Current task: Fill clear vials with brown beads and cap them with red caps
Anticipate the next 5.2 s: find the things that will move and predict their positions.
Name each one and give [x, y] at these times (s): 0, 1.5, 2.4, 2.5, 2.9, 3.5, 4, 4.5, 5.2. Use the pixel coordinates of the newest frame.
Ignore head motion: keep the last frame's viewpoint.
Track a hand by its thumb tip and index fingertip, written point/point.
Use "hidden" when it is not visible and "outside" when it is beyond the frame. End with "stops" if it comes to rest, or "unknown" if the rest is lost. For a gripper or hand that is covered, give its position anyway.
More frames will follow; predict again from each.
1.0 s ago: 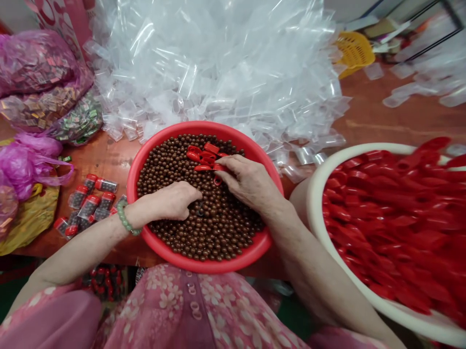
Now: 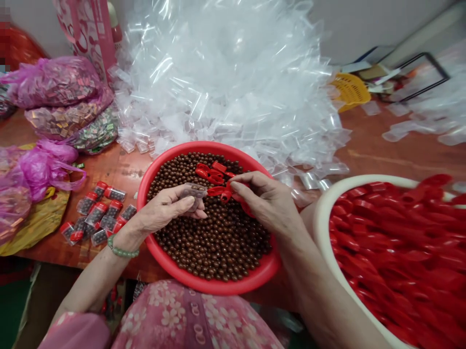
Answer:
clear plastic vial: [193, 192] [188, 208] [189, 210] [188, 207] [185, 213] [187, 200] [184, 198] [185, 201] [175, 202]
red plastic cap: [222, 193] hidden hidden hidden [224, 196] [216, 184] [216, 188] [192, 181] [177, 193]
left hand: [200, 201]/[206, 197] [198, 226]/[201, 220] [191, 220]/[200, 219] [191, 221]/[201, 216] [191, 220]/[200, 215] [197, 212]/[201, 203] [197, 212]/[201, 202] [195, 209]/[202, 199] [194, 208]/[194, 204]
right hand: [231, 184]/[228, 184] [192, 218]/[207, 216] [199, 221]/[201, 214] [200, 217]/[194, 205] [213, 214]/[208, 216] [230, 197]/[220, 196] [215, 187]/[210, 178] [194, 186]/[192, 175] [184, 197]/[178, 197]

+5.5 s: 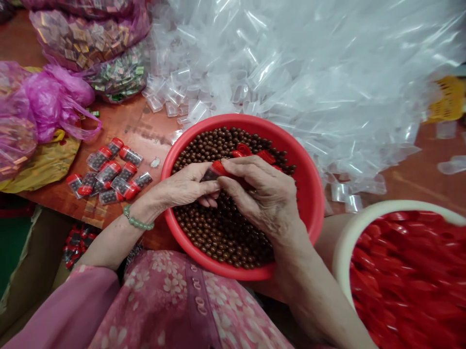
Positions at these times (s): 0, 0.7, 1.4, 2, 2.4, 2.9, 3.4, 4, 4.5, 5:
clear plastic vial: [210, 175] [216, 174] [212, 177] [202, 176] [118, 173] hidden hidden [122, 172] stops
red plastic cap: [218, 168] [225, 164] [218, 163] [206, 163] [125, 167] hidden hidden [135, 173] stops
clear plastic vial: hidden hidden hidden hidden hidden [177, 113] [170, 129] [232, 184] [225, 185] [216, 184]
left hand: [241, 186]/[233, 182] [236, 187]/[225, 183] [231, 190]/[224, 184] [226, 185]/[217, 181] [123, 173]/[125, 154] [183, 134]/[187, 135] [181, 122]/[174, 115] [240, 167]/[242, 168] [201, 171]/[206, 154] [210, 179]/[210, 168]
right hand: [221, 180]/[211, 172] [237, 152]/[233, 141] [201, 186]/[214, 151] [192, 192]/[207, 147] [209, 187]/[206, 167] [210, 184]/[205, 173] [231, 172]/[224, 163] [240, 191]/[225, 163] [223, 191]/[227, 188] [205, 191]/[206, 182]

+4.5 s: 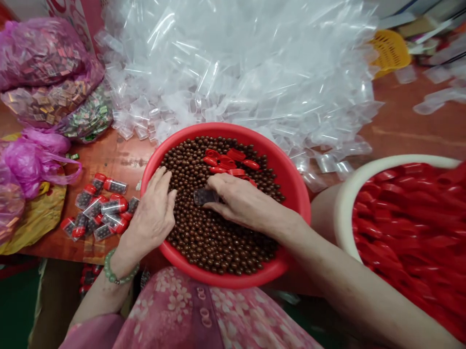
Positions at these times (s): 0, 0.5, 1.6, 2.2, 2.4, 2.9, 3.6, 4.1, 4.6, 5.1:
clear plastic vial: [206, 196] [198, 197] [195, 195] [192, 195] [195, 197] [190, 196] [189, 205] [186, 198] [193, 199] [179, 194]
red plastic cap: hidden hidden hidden [232, 167] [232, 167] [218, 166] [211, 203] [217, 200] [216, 206] [192, 202]
left hand: [175, 192]/[177, 174] [188, 195]/[188, 182] [202, 201]/[203, 191] [196, 204]/[201, 182] [203, 206]/[205, 192] [201, 203]/[202, 193] [208, 220]/[204, 206] [203, 210]/[200, 201] [216, 207]/[206, 200] [199, 203]/[191, 193]
right hand: [206, 202]/[208, 198] [190, 206]/[188, 197] [200, 205]/[198, 197] [239, 172]/[238, 175] [246, 166]/[244, 165] [218, 172]/[220, 176] [195, 216]/[195, 201] [201, 210]/[209, 196] [219, 146]/[216, 162] [205, 192]/[186, 172]

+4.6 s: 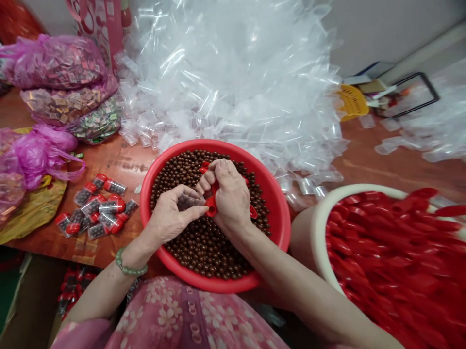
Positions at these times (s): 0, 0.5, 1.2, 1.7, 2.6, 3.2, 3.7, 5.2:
clear plastic vial: [191, 202] [178, 196] [170, 189] [181, 195] [186, 201] [189, 206] [180, 201] [177, 222]
red plastic cap: [212, 203] [192, 198] [177, 199] [173, 177] [173, 191] [179, 198] [167, 190] [163, 208]
left hand: [211, 210]/[202, 203] [196, 205]/[188, 196] [188, 192]/[181, 188] [192, 203]/[192, 195] [195, 209]/[199, 202] [195, 214]/[195, 212] [200, 205]/[197, 202] [177, 199]/[189, 202]
right hand: [217, 156]/[213, 170] [202, 195]/[187, 175] [202, 206]/[179, 189] [187, 181]/[186, 173] [189, 196]/[187, 192] [190, 204]/[188, 204] [177, 214]/[176, 181] [178, 227]/[167, 195]

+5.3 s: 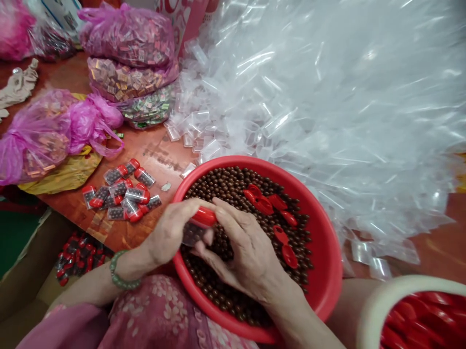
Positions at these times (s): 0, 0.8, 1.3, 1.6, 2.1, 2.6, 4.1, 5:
clear plastic vial: hidden hidden [213, 139] [233, 194] [241, 233] [233, 230] [241, 222] [235, 206]
right hand: [205, 242]/[217, 208] [207, 219]/[214, 200] [200, 220]/[203, 227] [276, 199]/[257, 213] [331, 186]/[282, 200] [318, 196]/[281, 206] [250, 236]/[253, 212] [300, 236]/[301, 226]

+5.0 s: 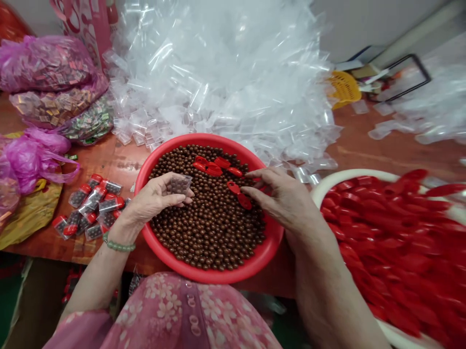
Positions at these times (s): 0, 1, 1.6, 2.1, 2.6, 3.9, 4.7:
clear plastic vial: [179, 184] [175, 183] [190, 200] [177, 196] [178, 197] [187, 204] [184, 201]
red plastic cap: [240, 195] [240, 198] [218, 185] [202, 191] [196, 190] [192, 190] [186, 190]
left hand: [190, 198]/[188, 185] [188, 190]/[186, 184] [212, 207]/[205, 200] [202, 200]/[197, 198] [203, 206]/[198, 197] [216, 212]/[192, 220] [206, 203]/[194, 218]
right hand: [241, 187]/[240, 179] [210, 177]/[216, 178] [207, 192]/[212, 178] [210, 201]/[198, 175] [197, 198]/[192, 186] [194, 191]/[192, 184] [186, 221]/[184, 187]

